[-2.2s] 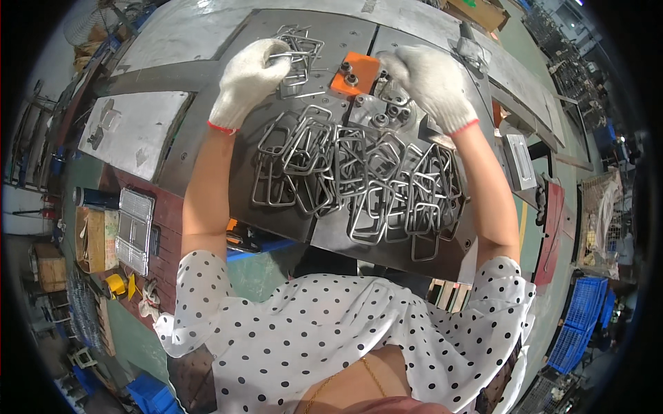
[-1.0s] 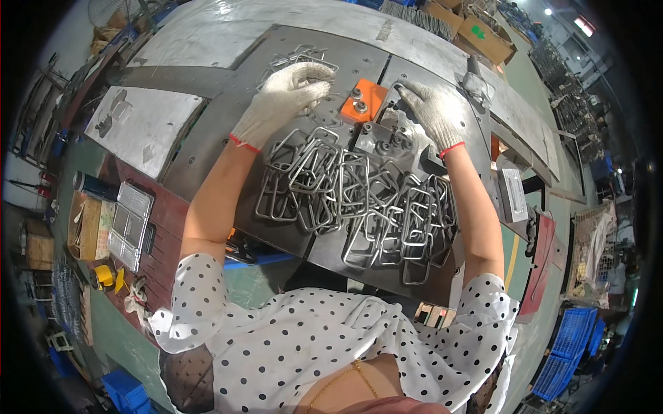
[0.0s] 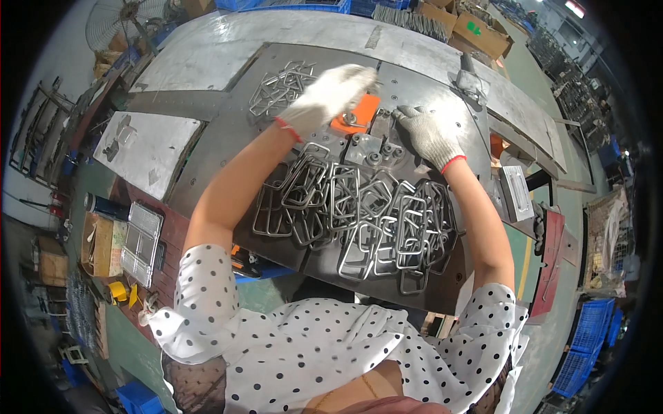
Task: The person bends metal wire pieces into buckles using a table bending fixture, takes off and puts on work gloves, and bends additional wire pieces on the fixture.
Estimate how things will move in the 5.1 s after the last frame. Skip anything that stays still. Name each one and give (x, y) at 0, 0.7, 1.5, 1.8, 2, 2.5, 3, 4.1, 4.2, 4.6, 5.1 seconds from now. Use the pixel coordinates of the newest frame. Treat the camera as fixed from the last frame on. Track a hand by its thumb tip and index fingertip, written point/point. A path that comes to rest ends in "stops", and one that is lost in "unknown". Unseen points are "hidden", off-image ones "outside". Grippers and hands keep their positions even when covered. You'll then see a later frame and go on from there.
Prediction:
bent metal wire piece: (373, 85) (393, 117) (391, 119) (391, 119) (392, 119) (394, 120) (390, 124) (382, 105) (381, 103) (380, 106) (376, 117)
bent metal wire piece: hidden hidden hidden hidden hidden hidden (299, 111) (231, 108) (233, 108) (233, 111) (239, 112)
left hand: (372, 78)/(371, 86) (390, 103)/(389, 116) (387, 105)/(387, 117) (388, 106)/(386, 117) (389, 106)/(387, 117) (392, 95)/(385, 103) (299, 119)/(302, 104) (288, 98)/(287, 97) (291, 99)/(290, 97) (288, 98)/(287, 98) (297, 99)/(297, 95)
right hand: (410, 127)/(398, 113) (407, 126)/(398, 114) (408, 129)/(399, 116) (407, 129)/(399, 117) (408, 128)/(399, 116) (409, 128)/(397, 111) (410, 126)/(396, 109) (367, 101)/(384, 105) (366, 100)/(383, 105) (365, 102)/(385, 107) (367, 107)/(385, 108)

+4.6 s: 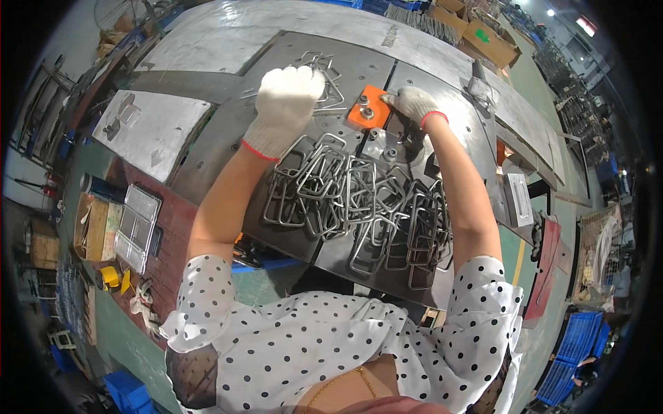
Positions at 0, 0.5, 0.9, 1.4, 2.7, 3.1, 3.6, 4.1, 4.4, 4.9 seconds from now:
bent metal wire piece: (394, 103) (396, 114) (381, 137) (390, 122) (407, 121) hidden hidden hidden hidden hidden
bent metal wire piece: (252, 94) (258, 95) (347, 103) (339, 82) (407, 97) (409, 115) (412, 115) (410, 117) (410, 116) (404, 125)
left hand: (309, 87)/(308, 86) (319, 89)/(319, 85) (355, 109)/(361, 99) (335, 84)/(346, 77) (401, 94)/(402, 96) (413, 106)/(407, 111) (414, 106)/(406, 111) (417, 107)/(408, 112) (415, 107)/(411, 105) (276, 81)/(271, 70)
right hand: (379, 98)/(397, 105) (389, 104)/(403, 106) (384, 141)/(393, 130) (402, 87)/(397, 77) (422, 127)/(409, 113) (420, 129)/(408, 114) (420, 128)/(407, 113) (420, 128)/(408, 114) (420, 127)/(407, 113) (425, 126)/(410, 112)

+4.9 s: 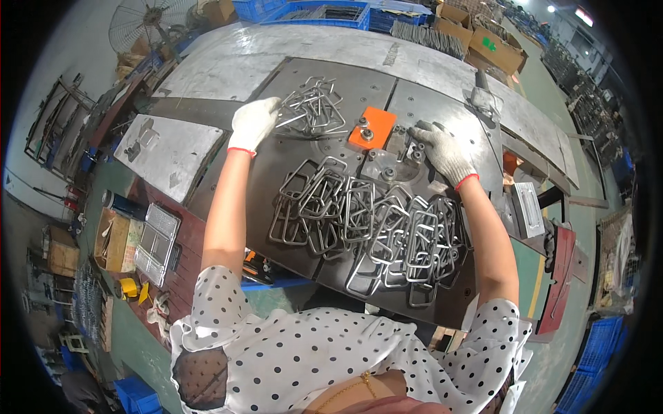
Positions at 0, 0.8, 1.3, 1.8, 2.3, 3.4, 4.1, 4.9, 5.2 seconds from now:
bent metal wire piece: (408, 143) (396, 129) (396, 127) (400, 127) (401, 126) (380, 115) (405, 136) hidden hidden
U-shaped metal wire piece: (288, 120) (287, 98) (278, 85) (280, 95) (285, 95) (326, 107) (332, 112) (333, 120) (335, 121)
left hand: (281, 108)/(277, 97) (286, 104)/(281, 101) (270, 85)/(270, 82) (278, 89)/(273, 85) (284, 91)/(280, 88) (326, 103)/(334, 103) (330, 106)/(336, 107) (329, 108)/(337, 111) (327, 103)/(330, 102)
right hand: (429, 143)/(414, 130) (386, 117)/(406, 123) (381, 121)/(406, 125) (382, 121)/(407, 125) (383, 117)/(404, 124) (371, 113)/(367, 85) (402, 114)/(414, 114) (381, 156)/(368, 139) (372, 206)/(370, 198)

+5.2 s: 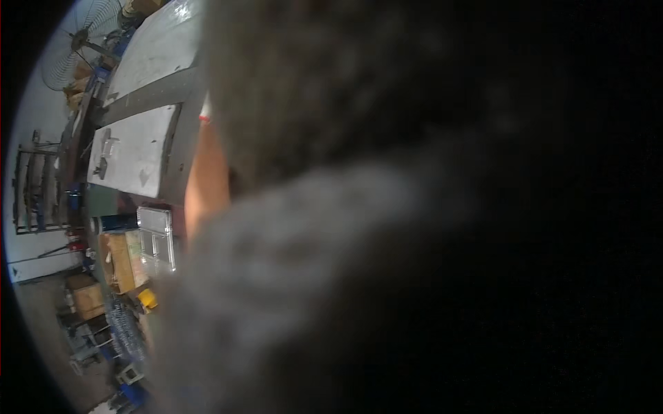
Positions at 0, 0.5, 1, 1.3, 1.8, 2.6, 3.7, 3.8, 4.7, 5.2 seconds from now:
U-shaped metal wire piece: (293, 49) (304, 50) (305, 46) (303, 50) (294, 54) (289, 43) (397, 30) (401, 34) (398, 43) (398, 42)
left hand: (281, 30)/(286, 30) (285, 33)/(295, 34) (284, 33)/(292, 35) (279, 35)/(286, 37) (289, 35)/(299, 36) (285, 34)/(295, 37) (396, 36)/(401, 39) (396, 37)/(401, 41) (388, 39)/(390, 42) (392, 37)/(393, 43)
right hand: (365, 136)/(360, 126) (413, 113)/(411, 102) (468, 114)/(466, 104) (487, 119)/(485, 109) (419, 66)/(401, 62) (413, 51)/(396, 39) (413, 58)/(395, 49) (412, 56)/(394, 47) stops

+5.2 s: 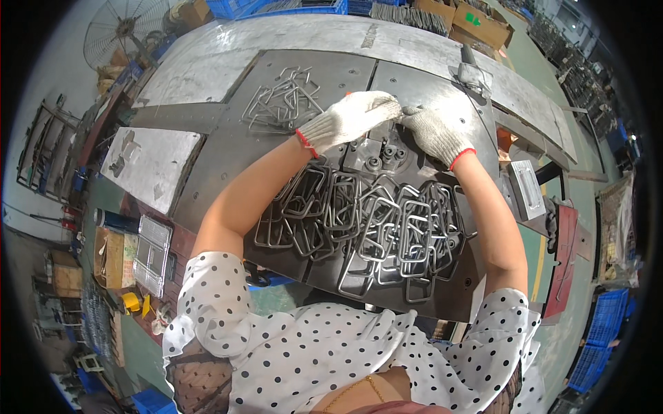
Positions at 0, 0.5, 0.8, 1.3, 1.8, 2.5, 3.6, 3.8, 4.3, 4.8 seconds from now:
U-shaped metal wire piece: (395, 122) (395, 120) (390, 123) (385, 97) (220, 151) (231, 153) stops
white work glove with red cuff: hidden hidden hidden hidden hidden hidden (286, 340) (299, 330) (486, 292) (471, 307)
left hand: (395, 112)/(396, 116) (400, 109)/(396, 112) (397, 108)/(392, 110) (386, 83)/(380, 80) (248, 170)/(245, 167) (251, 165)/(247, 157) (301, 382)/(362, 344) (276, 359)/(334, 312) outside unknown
right hand: (410, 126)/(398, 119) (412, 126)/(399, 118) (411, 126)/(396, 119) (412, 121)/(395, 113) (373, 98)/(390, 103) (371, 101)/(390, 102) (440, 327)/(454, 321) (475, 322)/(482, 304) (494, 310)/(509, 292) (503, 310)/(506, 303)

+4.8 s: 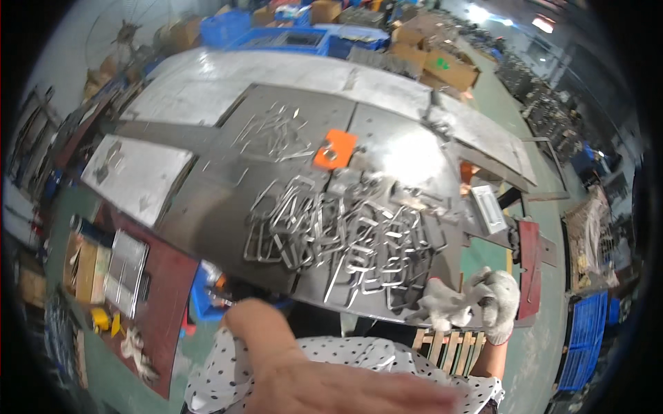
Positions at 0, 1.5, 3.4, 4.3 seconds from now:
white work glove with red cuff: (448, 304) (424, 317) (456, 298) (428, 314)
left hand: outside/(470, 360) outside outside outside
right hand: (477, 300)/(480, 298) (439, 313)/(447, 305) (440, 308)/(444, 304) (440, 315)/(445, 301)

